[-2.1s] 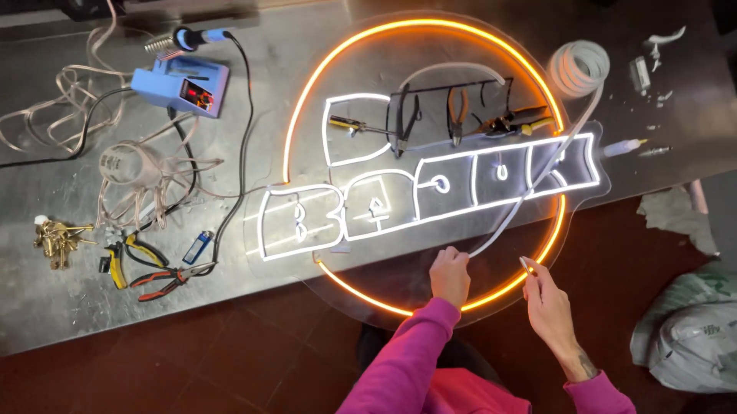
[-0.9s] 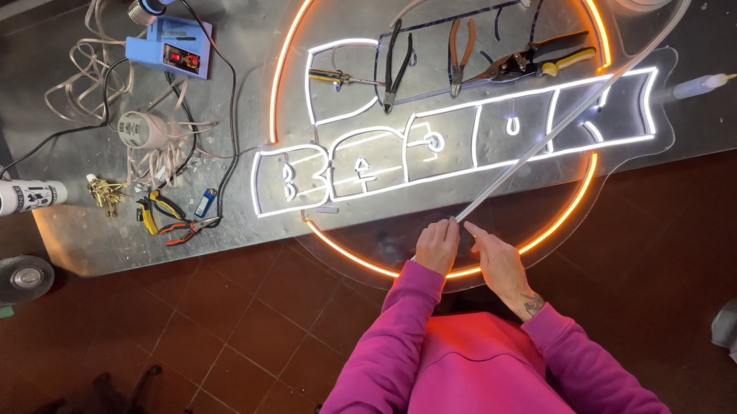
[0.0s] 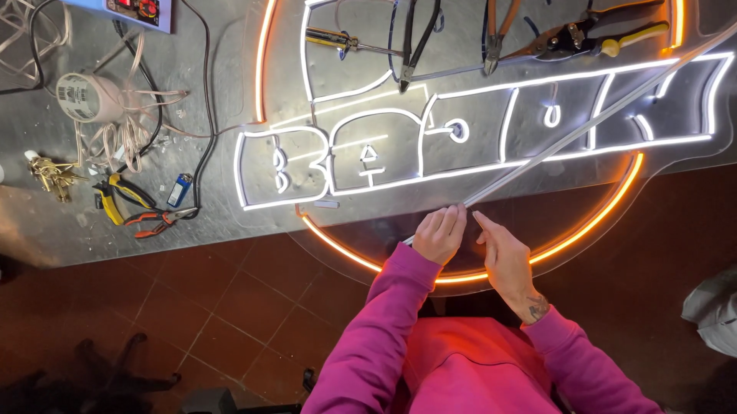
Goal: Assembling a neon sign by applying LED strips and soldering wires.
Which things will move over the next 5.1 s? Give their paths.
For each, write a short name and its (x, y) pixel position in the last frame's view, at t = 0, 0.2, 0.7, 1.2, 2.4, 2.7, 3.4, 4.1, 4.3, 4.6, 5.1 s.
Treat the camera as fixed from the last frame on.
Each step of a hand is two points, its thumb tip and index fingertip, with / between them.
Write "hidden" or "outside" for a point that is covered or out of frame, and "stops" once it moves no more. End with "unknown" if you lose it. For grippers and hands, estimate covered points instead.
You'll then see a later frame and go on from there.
metal craft knife: (476, 215) (474, 214) (476, 215) (474, 213) (475, 216) (476, 217) (535, 222) (556, 157) (546, 164) (547, 165) (555, 163)
long coiled white LED neon strip: (587, 127) (586, 127) (589, 126) (591, 124) (599, 120) (611, 120) (651, 109) (679, 85) (663, 86) (650, 89) (648, 92)
short white LED strip piece: hidden hidden hidden hidden hidden hidden (518, 235) (504, 183) (499, 181) (494, 182) (493, 185)
left hand: (458, 209)/(463, 203) (460, 209)/(463, 203) (456, 205)/(465, 203) (460, 207)/(465, 202) (461, 212)/(465, 208) (465, 217)/(465, 214) (511, 252)/(517, 237) (490, 197)/(499, 195) (480, 198)/(483, 195) (476, 203)/(474, 193) (474, 204)/(471, 190)
right hand: (488, 232)/(473, 213) (487, 233)/(472, 213) (486, 237)/(473, 215) (489, 236)/(470, 213) (486, 237)/(469, 217) (490, 239)/(472, 217) (514, 234)/(510, 241) (529, 173)/(528, 170) (518, 176)/(521, 176) (519, 177)/(521, 176) (523, 174)/(530, 173)

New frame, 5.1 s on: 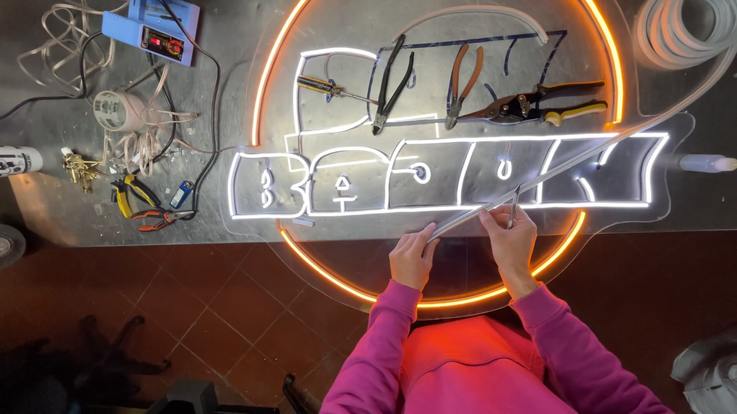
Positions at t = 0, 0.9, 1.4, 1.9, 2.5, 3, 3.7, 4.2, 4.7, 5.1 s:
metal craft knife: (512, 209) (491, 244) (475, 250) (472, 250) (468, 247) (466, 245) (464, 244) (465, 243) (467, 247) (477, 248)
long coiled white LED neon strip: (576, 160) (562, 174) (545, 175) (538, 176) (537, 181) (536, 184) (544, 177) (554, 176) (568, 178) (596, 169)
short white LED strip piece: (456, 222) (414, 266) (412, 263) (410, 259) (409, 252) (406, 249) (405, 251) (408, 251) (409, 260) (392, 263)
left hand: (437, 237)/(434, 224) (458, 258)/(462, 241) (461, 250)/(461, 243) (461, 251)/(462, 241) (459, 247)/(461, 238) (456, 243)/(461, 234) (458, 241)/(458, 235) (462, 243)/(461, 236) (464, 247)/(462, 240) (441, 248)/(443, 240)
right hand: (485, 216)/(491, 216) (498, 254)/(485, 254) (480, 257)/(471, 244) (477, 257)/(469, 248) (473, 255)/(467, 246) (470, 254)/(464, 246) (467, 252)/(460, 246) (466, 250)/(463, 246) (469, 256)/(464, 249) (480, 260)/(476, 248)

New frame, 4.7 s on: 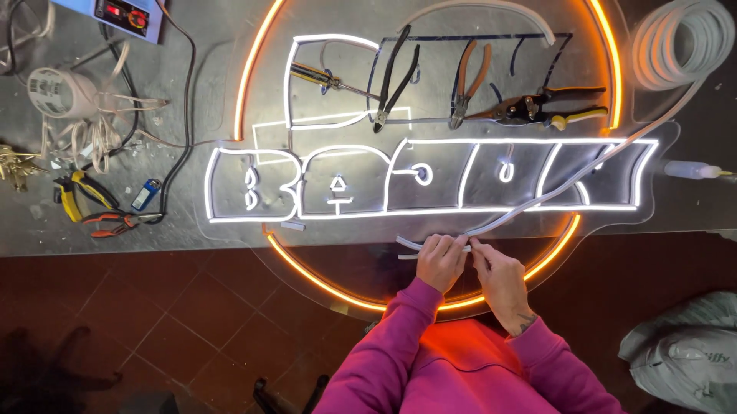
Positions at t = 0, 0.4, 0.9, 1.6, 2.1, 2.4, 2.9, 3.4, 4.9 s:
metal craft knife: (472, 243) (484, 243) (517, 248) (562, 156) (571, 181) (565, 193) (553, 201) (547, 200) (520, 135)
long coiled white LED neon strip: (587, 170) (619, 162) (619, 162) (646, 131) (661, 148) (666, 148) (671, 164) (637, 164) (654, 106)
short white LED strip piece: (412, 256) (392, 250) (364, 235) (377, 241) (397, 240) stops
left hand: (469, 242)/(466, 234) (445, 243)/(448, 235) (409, 247)/(410, 239) (461, 247)/(460, 235) (498, 219)/(491, 206) (520, 205)/(509, 175) (518, 200)/(509, 178) (474, 248)/(477, 228) (493, 27)/(480, 30)
right hand: (474, 252)/(468, 245) (487, 257)/(482, 243) (519, 258)/(513, 242) (560, 165)/(562, 160) (557, 184)/(558, 179) (554, 195)/(551, 189) (539, 202)/(536, 196) (530, 202)/(530, 195) (521, 128)/(519, 116)

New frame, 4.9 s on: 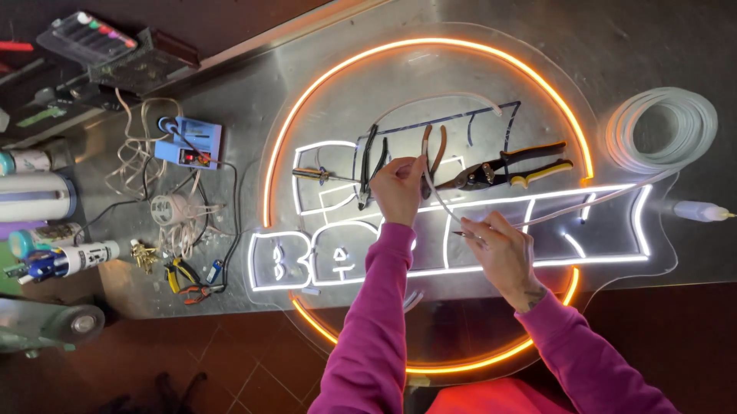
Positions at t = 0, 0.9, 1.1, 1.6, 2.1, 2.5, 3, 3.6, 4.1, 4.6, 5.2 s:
metal craft knife: (468, 236) (433, 226) (430, 229) (435, 230) (491, 304) (503, 340) (491, 341) (477, 346) (475, 340) stops
long coiled white LED neon strip: (564, 212) (570, 181) (561, 184) (560, 186) (587, 239) (565, 275) (533, 296) (511, 302) (508, 303) (503, 299) (501, 298)
left hand: (426, 161)/(419, 163) (432, 135)/(431, 138) (430, 137)/(431, 139) (427, 139)/(428, 139) (450, 253)/(459, 247) (458, 314)/(463, 305) (461, 336)/(462, 329) (458, 333)/(458, 328) stops
right hand: (469, 230)/(462, 221) (450, 212)/(446, 204) (450, 211)/(447, 207) (457, 210)/(450, 211) (501, 274)/(487, 262) (508, 318)/(493, 304) (498, 360)/(491, 331) (485, 365)/(477, 340) (493, 366)/(477, 338) stops

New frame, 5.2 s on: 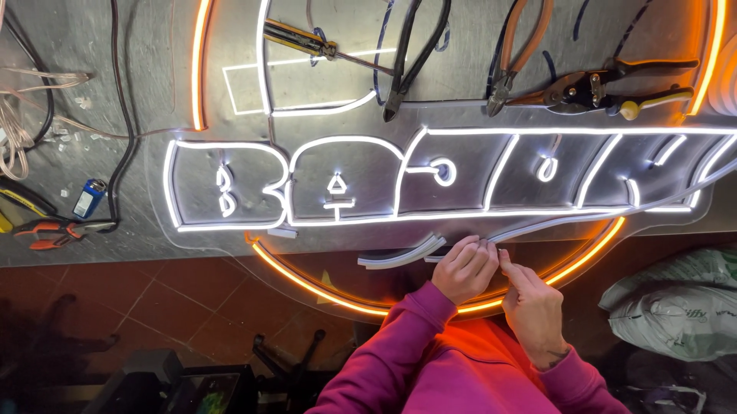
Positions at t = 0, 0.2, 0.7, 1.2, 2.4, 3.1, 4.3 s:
metal craft knife: (502, 253) (501, 252) (502, 249) (502, 245) (490, 307) (491, 367) (499, 400)
long coiled white LED neon strip: (605, 215) (606, 215) (606, 219) (614, 229) outside stops
short white LED strip piece: hidden hidden hidden hidden (449, 321) (448, 338) (441, 406)
left hand: (490, 248)/(495, 241) (492, 247)/(496, 242) (490, 248)/(494, 243) (491, 246)/(495, 246) (481, 318)/(480, 322) (477, 330)/(477, 334) (448, 413)/(473, 413)
right hand: (518, 287)/(504, 254) (515, 285)/(501, 253) (517, 279)/(503, 254) (514, 276)/(500, 252) (501, 331)/(489, 310) (502, 382)/(501, 369) outside/(502, 397)

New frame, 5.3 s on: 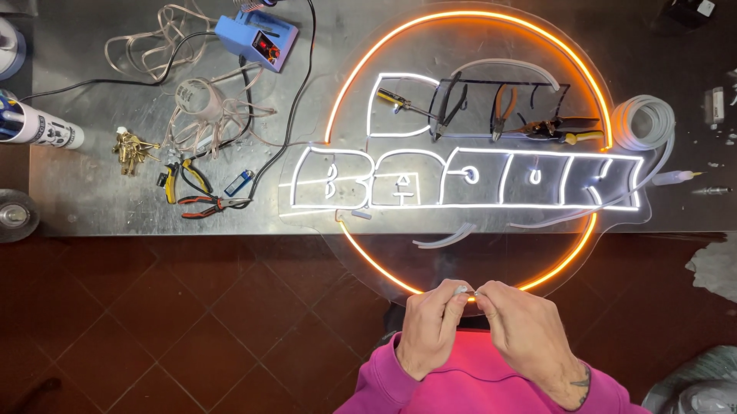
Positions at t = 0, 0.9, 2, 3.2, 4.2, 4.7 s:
metal craft knife: (474, 294) (471, 297) (470, 298) (477, 292) (520, 289) (507, 299)
short white LED strip piece: (461, 291) (460, 296) (458, 297) (466, 294) (461, 288) (475, 305)
left hand: (464, 295)/(470, 296) (459, 301)/(465, 299) (459, 301)/(463, 287) (466, 294)/(469, 282) (458, 297)/(466, 289) (475, 310)/(469, 304)
right hand: (481, 300)/(483, 305) (473, 302)/(484, 313) (466, 300)/(472, 306) (476, 295)/(482, 305) (480, 304)/(488, 289) (488, 308)/(483, 306)

